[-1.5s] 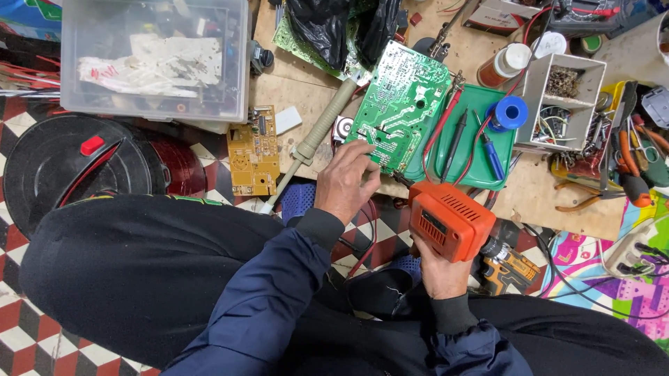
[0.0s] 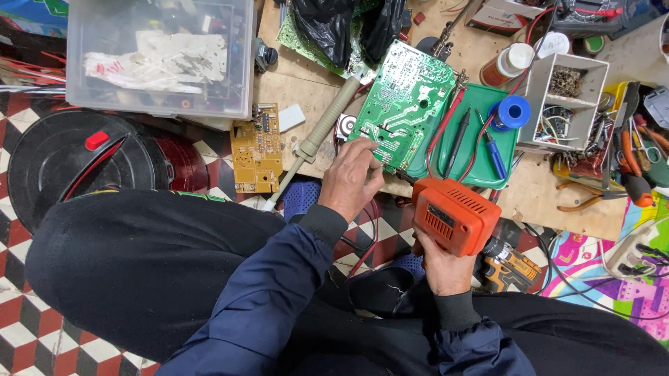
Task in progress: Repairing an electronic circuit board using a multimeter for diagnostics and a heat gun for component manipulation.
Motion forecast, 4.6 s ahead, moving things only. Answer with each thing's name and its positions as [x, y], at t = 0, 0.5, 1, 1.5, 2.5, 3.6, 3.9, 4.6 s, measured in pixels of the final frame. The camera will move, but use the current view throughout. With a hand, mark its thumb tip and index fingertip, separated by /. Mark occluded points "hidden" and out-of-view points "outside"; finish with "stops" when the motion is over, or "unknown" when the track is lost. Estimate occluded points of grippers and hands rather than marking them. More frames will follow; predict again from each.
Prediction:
orange soldering gun: [455, 215] [455, 216] [457, 217] [467, 215] [503, 220] [473, 226] stops
left hand: [375, 167]/[373, 169] [375, 167]/[373, 168] [374, 168]/[373, 168] [379, 179]/[376, 176] [367, 163]/[366, 136] [378, 166]/[374, 151] stops
right hand: [412, 227]/[449, 200] [414, 228]/[450, 200] [416, 228]/[452, 201] [424, 230]/[449, 209] [458, 223]/[469, 219] [441, 236]/[453, 221] [434, 232]/[459, 209] [435, 236]/[462, 216]

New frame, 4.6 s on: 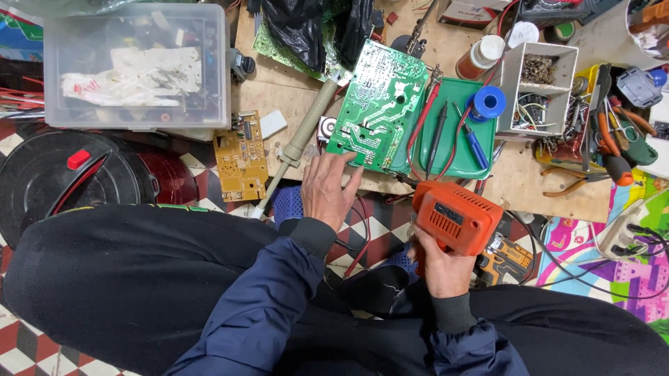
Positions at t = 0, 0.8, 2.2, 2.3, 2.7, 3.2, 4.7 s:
green and tan circuit board with copper coil: [379, 104] [380, 105] [402, 94] [407, 91] [425, 72] [388, 29] [392, 148]
orange soldering gun: [456, 216] [469, 217] [493, 213] [494, 213] [506, 216] [514, 218] [477, 178]
left hand: [361, 168]/[354, 156] [359, 166]/[353, 152] [356, 139]/[375, 120] [362, 130]/[381, 117] [392, 65]/[402, 63] [343, 24]/[340, 10] [360, 98]/[356, 94]
right hand: [421, 232]/[446, 211] [415, 232]/[444, 216] [449, 215]/[457, 212] [450, 215]/[458, 212] [460, 217]/[467, 213] [472, 218]/[473, 212] [432, 188]/[478, 160]

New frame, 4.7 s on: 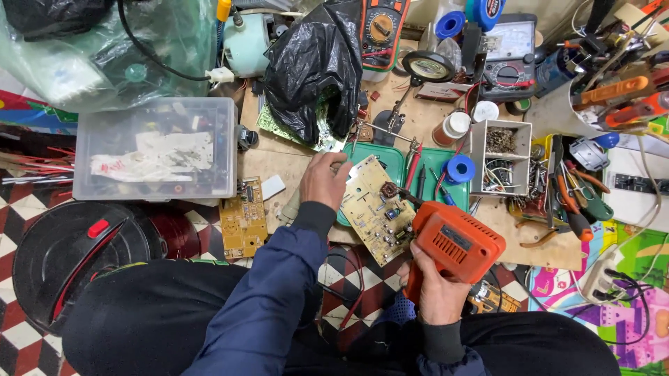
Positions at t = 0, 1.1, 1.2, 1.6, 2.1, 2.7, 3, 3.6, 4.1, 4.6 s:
orange soldering gun: [456, 241] [440, 224] [442, 223] [441, 223] [440, 222] [439, 220] [440, 221] [506, 274] outside outside
left hand: [347, 166]/[344, 162] [360, 167]/[350, 173] [356, 164]/[349, 171] [371, 162]/[356, 168] [366, 163]/[359, 167] [364, 162]/[358, 167] [364, 161]/[359, 167] [368, 164]/[364, 161] [362, 175]/[352, 165] [360, 171]/[347, 171]
right hand: [416, 251]/[455, 224] [406, 230]/[412, 225] [406, 230]/[413, 223] [406, 227]/[410, 224] [405, 227]/[410, 224] [403, 226]/[412, 220] [406, 228]/[413, 222] [453, 268]/[506, 255] outside outside

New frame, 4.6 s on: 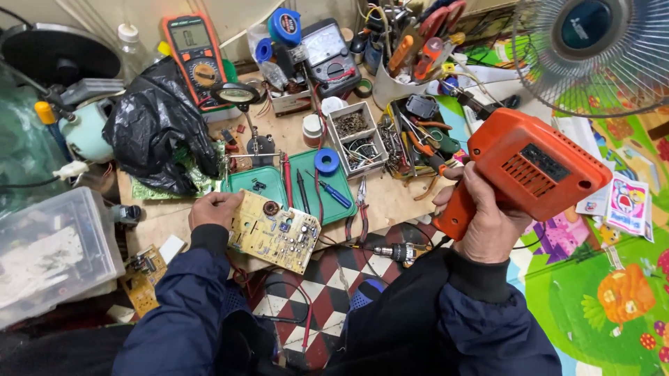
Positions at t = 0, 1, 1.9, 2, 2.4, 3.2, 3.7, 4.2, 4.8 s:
orange soldering gun: [531, 167] [578, 185] [569, 171] [572, 176] [550, 181] [334, 187] [354, 147] [354, 149] [359, 148]
left hand: [242, 197]/[232, 202] [397, 243]/[403, 229] [422, 199]/[419, 200] [424, 192]/[424, 210] [435, 211]/[443, 213] [236, 247]/[224, 234] [240, 255]/[221, 243] [245, 254]/[219, 243] [244, 259]/[219, 249]
right hand: [473, 167]/[486, 165] [525, 174]/[524, 174] [517, 176]/[525, 171] [518, 179]/[526, 171] [484, 190]/[563, 168] [366, 197]/[362, 176] [372, 169]/[381, 141] [365, 173]/[380, 146] [447, 132]/[447, 129]

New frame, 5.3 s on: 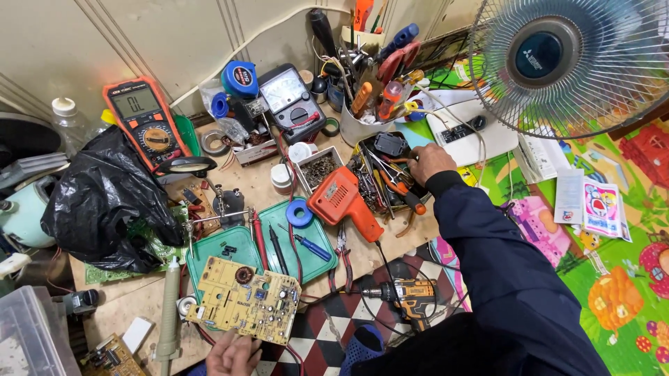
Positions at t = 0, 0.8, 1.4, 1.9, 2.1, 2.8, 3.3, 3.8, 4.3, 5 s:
green and tan circuit board with copper coil: [247, 300] [251, 294] [252, 271] [252, 271] [252, 271] [268, 272] [276, 273] [267, 277] [254, 248] [217, 237]
orange-handled cutting pliers: [393, 160] [394, 156] [383, 172] [280, 318] [265, 330] [280, 333] [289, 322] [307, 294] [281, 214] [260, 365]
left hand: [246, 344]/[231, 336] [252, 332]/[245, 323] [260, 306]/[249, 287] [244, 318]/[260, 299] [221, 327]/[235, 302] [226, 278]/[204, 273] [239, 269]/[227, 260] [202, 327]/[198, 311] [210, 334]/[218, 305] [205, 321]/[203, 305]
right hand: [412, 162]/[416, 156] [415, 152]/[418, 150] [432, 185]/[431, 174] [263, 345]/[258, 339] [244, 344]/[230, 344] [273, 314]/[274, 338] [290, 315]/[281, 316] [313, 292]/[308, 290] [267, 229]/[267, 227] [249, 371]/outside

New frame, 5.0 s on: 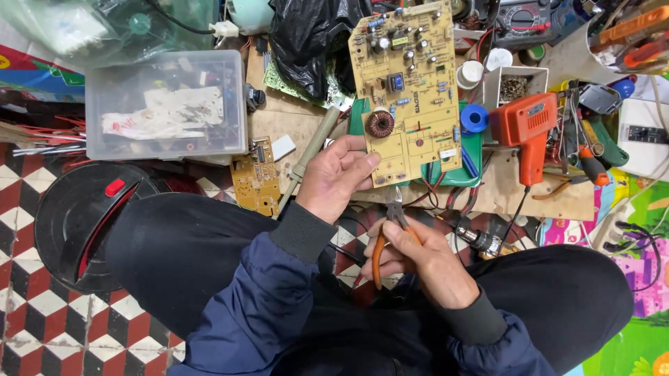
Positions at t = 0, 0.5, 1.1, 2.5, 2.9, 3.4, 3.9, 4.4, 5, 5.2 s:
green and tan circuit board with copper coil: [408, 96] [414, 99] [414, 101] [381, 103] [367, 118] [354, 129] [358, 122] [354, 120] [360, 103] [356, 99]
orange-handled cutting pliers: [393, 230] [387, 223] [388, 224] [490, 216] [636, 160] hidden hidden hidden [568, 101] [568, 101]
small metal tweezers: hidden hidden hidden hidden hidden hidden [615, 137] outside [352, 209] [355, 212]
left hand: [373, 162]/[372, 148] [372, 163]/[373, 151] [372, 166]/[374, 153] [362, 165]/[354, 149] [348, 169]/[349, 159] [339, 168]/[339, 161] [348, 165]/[344, 157] [343, 162]/[343, 154] [347, 145]/[347, 143] [344, 149]/[347, 143]
right hand: [392, 227]/[373, 235] [387, 223]/[372, 236] [387, 224]/[382, 243] [479, 211]/[470, 236] [659, 162]/[647, 173] [601, 145]/[603, 140] [618, 140]/[623, 139] outside [351, 219]/[357, 217] [358, 226]/[356, 215]

